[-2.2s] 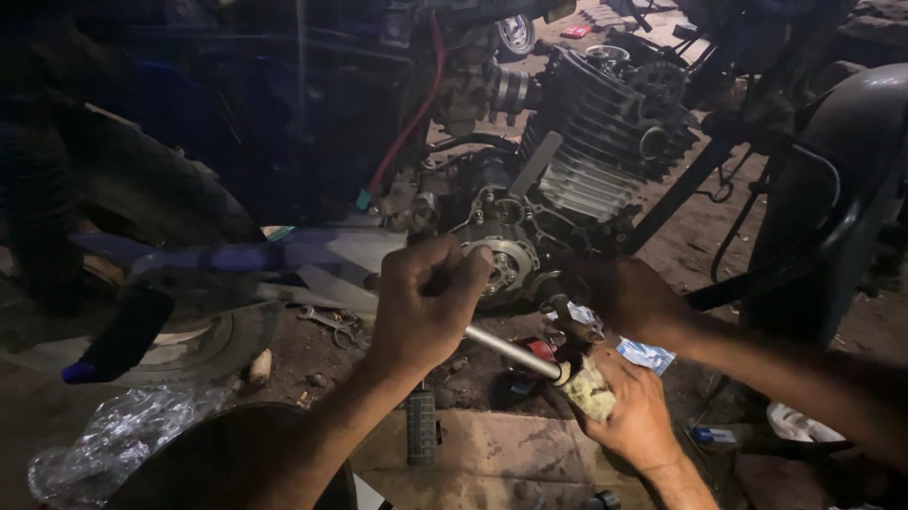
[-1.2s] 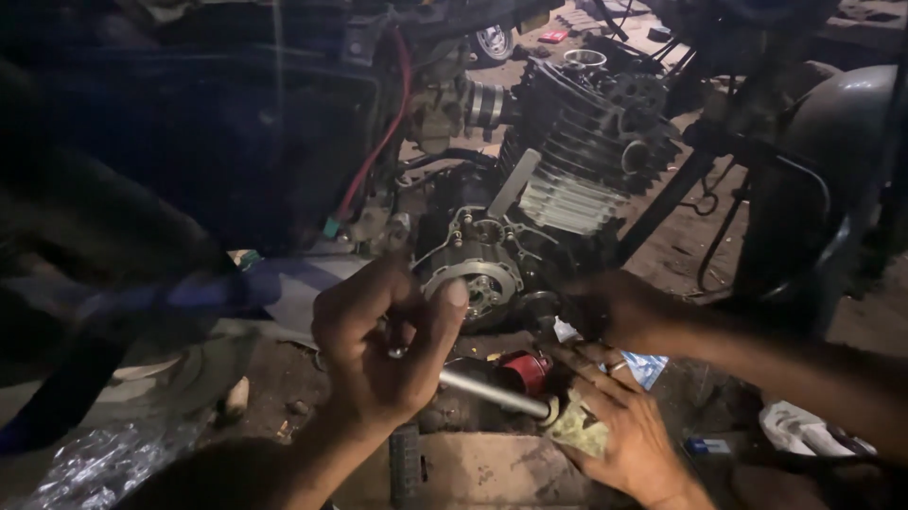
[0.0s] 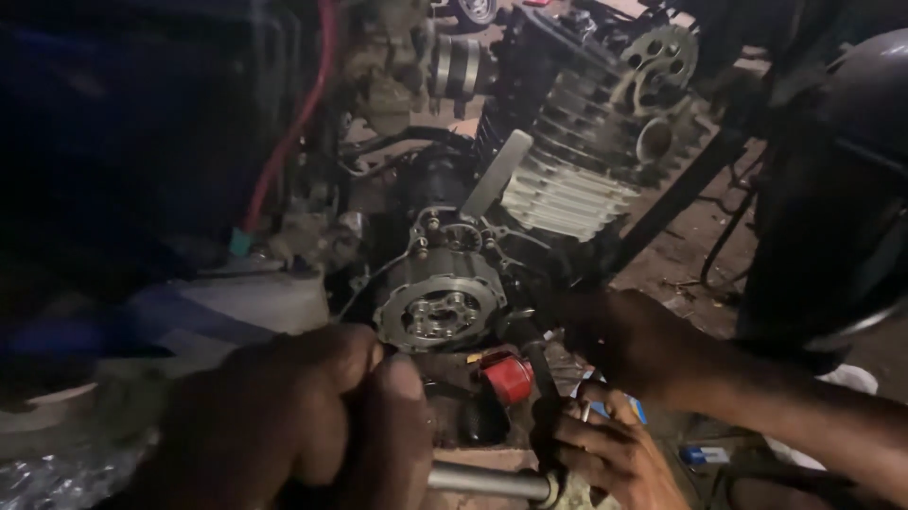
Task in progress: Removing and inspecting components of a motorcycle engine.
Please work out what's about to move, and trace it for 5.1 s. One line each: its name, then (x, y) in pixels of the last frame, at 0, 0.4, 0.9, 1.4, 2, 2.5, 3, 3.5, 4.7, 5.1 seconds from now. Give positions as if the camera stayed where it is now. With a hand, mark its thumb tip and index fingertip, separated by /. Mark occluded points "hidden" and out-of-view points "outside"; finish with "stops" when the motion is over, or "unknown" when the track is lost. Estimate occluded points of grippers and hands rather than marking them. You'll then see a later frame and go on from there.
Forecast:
metal T-handle socket wrench with yellow rag grip: (528, 486) (519, 461) (524, 465) (522, 467) (518, 464) (517, 469) (516, 459) stops
left hand: (393, 363)/(351, 357) (381, 382)/(325, 478) (409, 394)/(330, 500) (411, 393)/(337, 493) (400, 387)/(331, 488) (392, 379)/(325, 486) (391, 378)/(319, 476) stops
right hand: (575, 343)/(529, 295) (588, 345)/(543, 322) (583, 347)/(540, 325) (574, 350)/(540, 334) (568, 353)/(536, 328) (568, 371)/(526, 324) (570, 350)/(533, 320) (567, 355)/(521, 307) stops

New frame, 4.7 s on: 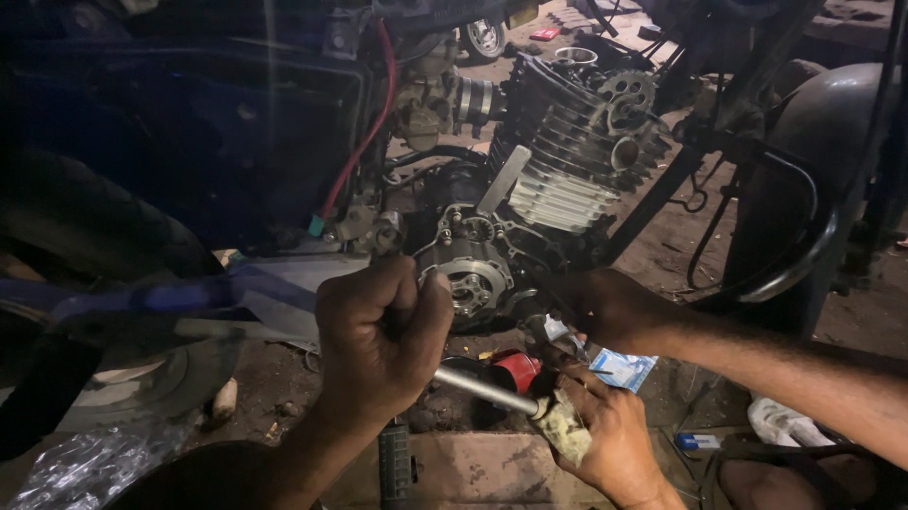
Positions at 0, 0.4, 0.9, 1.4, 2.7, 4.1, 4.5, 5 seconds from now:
metal T-handle socket wrench with yellow rag grip: (521, 405) (521, 404) (522, 403) (524, 400) (502, 373) (510, 373) (509, 383) (517, 382)
left hand: (441, 276)/(401, 330) (439, 277)/(401, 332) (440, 276)/(398, 328) (440, 273)/(399, 327) (433, 286)/(399, 303) outside (335, 292)/(344, 315) (439, 295)/(444, 304)
right hand: (555, 325)/(522, 281) (557, 325)/(523, 285) (552, 332)/(521, 282) (562, 338)/(527, 290) (551, 412)/(534, 370) (559, 404)/(542, 363) (554, 412)/(540, 375) (556, 416)/(543, 381)

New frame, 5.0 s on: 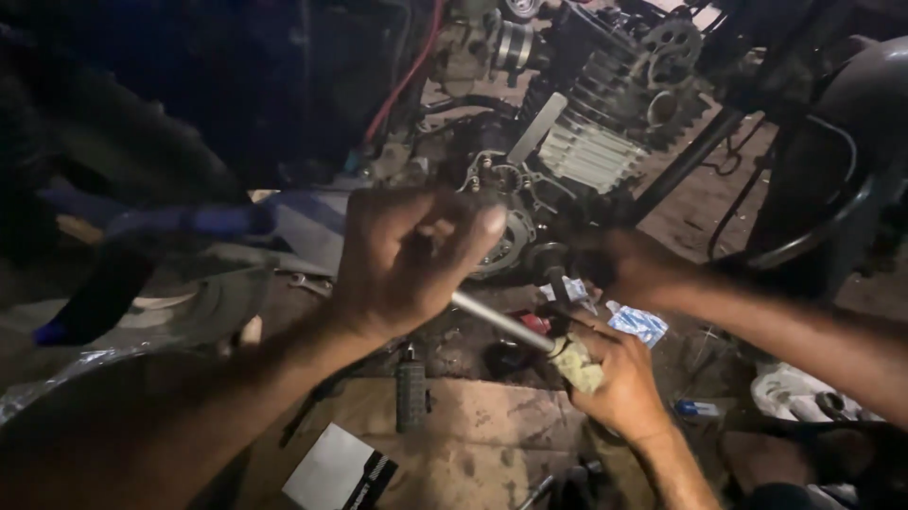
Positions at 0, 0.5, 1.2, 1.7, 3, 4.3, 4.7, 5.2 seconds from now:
left hand: (487, 222)/(485, 239) (528, 213)/(488, 254) (513, 208)/(479, 254) (480, 206)/(464, 247) (548, 289)/(569, 176) (544, 261)/(530, 151) (529, 235)/(520, 161) (523, 222)/(513, 188)
right hand: (572, 375)/(563, 340) (564, 367)/(557, 327) (574, 374)/(568, 327) (590, 386)/(555, 324) (579, 385)/(568, 323) (578, 388)/(570, 333) (571, 387)/(572, 334) (569, 310)/(545, 224)

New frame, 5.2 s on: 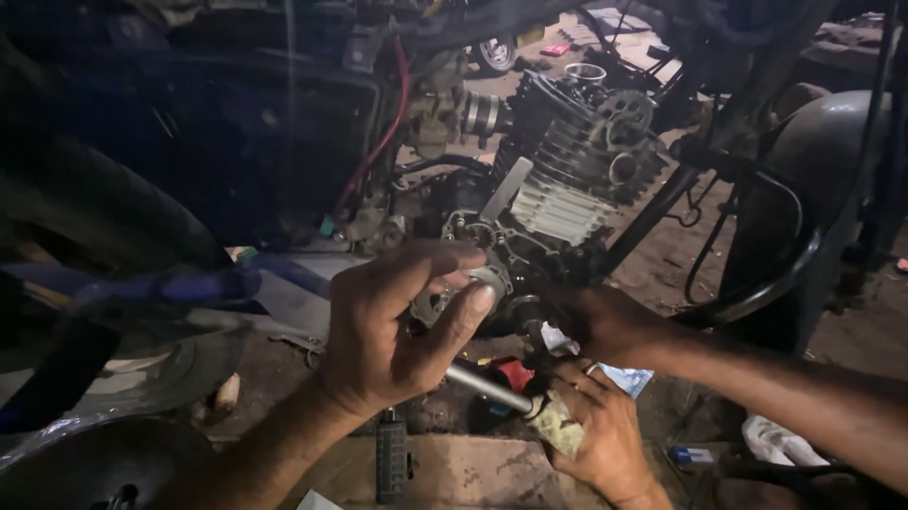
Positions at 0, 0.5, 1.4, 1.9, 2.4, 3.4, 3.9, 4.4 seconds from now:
metal T-handle socket wrench with yellow rag grip: (516, 402) (515, 403) (529, 381) (529, 378) (530, 388) (518, 430) (518, 448) (520, 425)
left hand: (485, 293)/(476, 260) (487, 295)/(478, 265) (487, 269)/(499, 247) (479, 262)/(498, 257) (481, 279)/(497, 277) (453, 292)/(423, 304) (437, 315)/(409, 349) (440, 330)/(406, 370)
right hand: (546, 360)/(519, 278) (554, 340)/(517, 281) (538, 417)/(543, 360) (542, 408)/(544, 354) (549, 415)/(553, 368) (570, 347)/(529, 287) (571, 339)/(533, 292) (560, 326)/(526, 295)

